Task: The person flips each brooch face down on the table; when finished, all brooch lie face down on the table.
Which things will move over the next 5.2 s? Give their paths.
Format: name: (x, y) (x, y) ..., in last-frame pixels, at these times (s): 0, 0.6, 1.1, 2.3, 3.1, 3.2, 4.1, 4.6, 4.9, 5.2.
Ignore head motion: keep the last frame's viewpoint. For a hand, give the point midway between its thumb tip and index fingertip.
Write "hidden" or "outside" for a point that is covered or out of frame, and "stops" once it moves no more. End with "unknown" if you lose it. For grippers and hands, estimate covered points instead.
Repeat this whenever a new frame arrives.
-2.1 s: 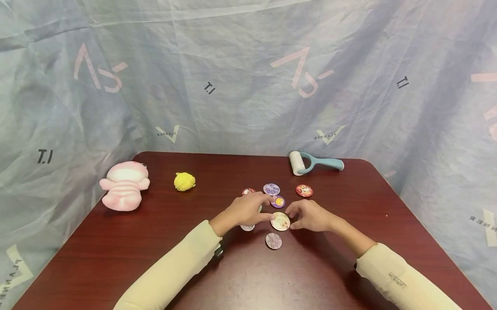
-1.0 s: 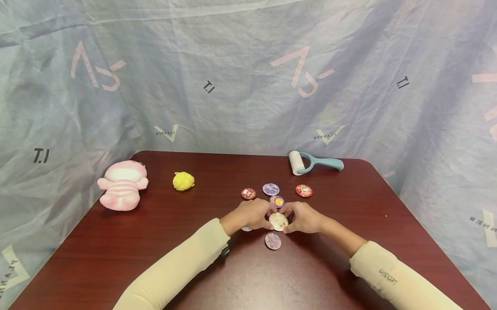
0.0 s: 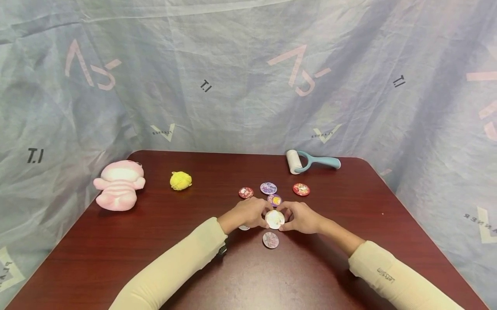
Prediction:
large cream round brooch: (275, 219) (274, 216) (275, 209) (274, 200) (275, 197) (275, 196) (275, 198) stops
left hand: (274, 219) (273, 216) (273, 209) (270, 198) (271, 198) (271, 198) (272, 198) (272, 200) stops
right hand: (281, 221) (281, 217) (282, 210) (282, 202) stops

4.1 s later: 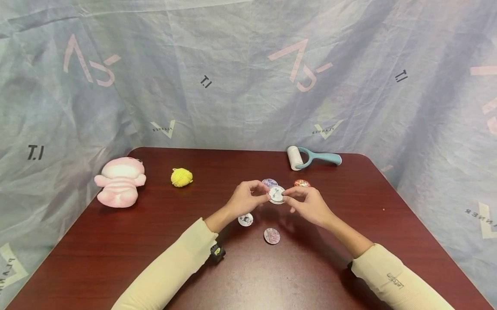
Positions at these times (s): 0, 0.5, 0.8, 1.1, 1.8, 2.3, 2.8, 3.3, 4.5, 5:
large cream round brooch: (276, 195) (277, 196) (277, 196) (277, 197) (277, 200) (277, 202) (277, 204) (276, 209) stops
left hand: (273, 195) (273, 196) (274, 197) (275, 199) (275, 199) (274, 201) (274, 204) (272, 209) (273, 212) (273, 212)
right hand: (285, 197) (286, 198) (286, 199) (285, 200) (284, 201) (284, 204) (285, 206) (283, 211) stops

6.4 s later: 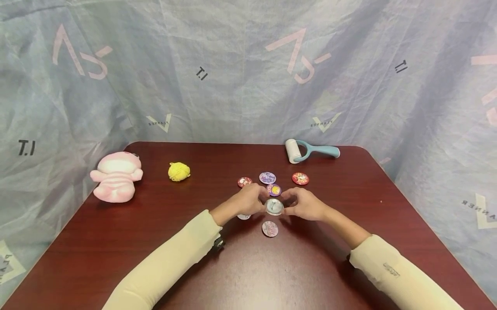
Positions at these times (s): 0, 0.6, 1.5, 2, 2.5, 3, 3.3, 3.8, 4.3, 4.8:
mauve patterned round brooch: (269, 229) (269, 229) (269, 229) (269, 229) (268, 226) (269, 222) (268, 217) (268, 202) (269, 200) (269, 198)
left hand: (270, 204) (266, 213) (267, 225) (268, 228) (267, 226) (268, 221) (266, 214) (266, 199) stops
right hand: (284, 205) (280, 218) (278, 228) (273, 231) (272, 227) (276, 222) (275, 216) (275, 202) stops

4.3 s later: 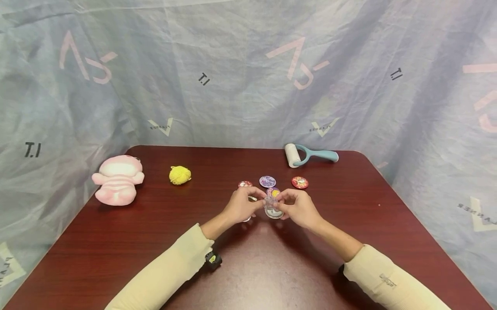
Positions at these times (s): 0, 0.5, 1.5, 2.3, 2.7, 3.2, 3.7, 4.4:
mauve patterned round brooch: (270, 202) (270, 200) (268, 200) (262, 198) (254, 195) (242, 194) (233, 196) (230, 200)
left hand: (269, 201) (268, 199) (267, 201) (262, 200) (255, 198) (243, 195) (234, 197) (229, 203)
right hand: (277, 205) (277, 204) (275, 205) (268, 202) (261, 199) (248, 195) (240, 198) (236, 201)

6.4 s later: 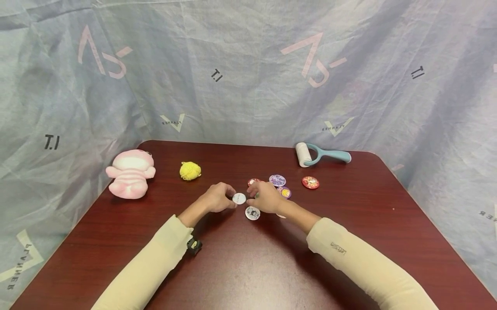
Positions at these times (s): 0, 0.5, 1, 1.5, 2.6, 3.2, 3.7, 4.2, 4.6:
white round brooch with dark drawing: (252, 213) (252, 213) (252, 213) (254, 213) (254, 214) (254, 210) (254, 199) (257, 196) (257, 194)
left hand: (239, 201) (246, 206) (248, 210) (251, 211) (253, 214) (253, 209) (253, 198) (256, 194) (255, 193)
right hand: (250, 197) (258, 203) (261, 209) (261, 212) (260, 213) (260, 208) (261, 199) (264, 195) (264, 194)

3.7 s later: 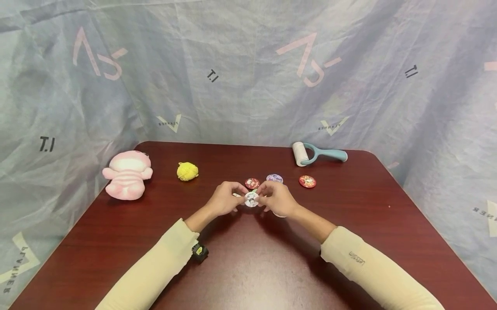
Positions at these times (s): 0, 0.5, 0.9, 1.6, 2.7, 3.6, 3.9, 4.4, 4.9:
white round brooch with dark drawing: (252, 199) (254, 195) (254, 193) (254, 191) (254, 193) (254, 201) (254, 205) (254, 208) (253, 212)
left hand: (250, 197) (253, 194) (252, 193) (252, 192) (253, 194) (252, 201) (252, 206) (251, 209) (252, 212)
right hand: (259, 198) (261, 194) (261, 193) (261, 192) (261, 195) (260, 204) (260, 208) (261, 210) (260, 213)

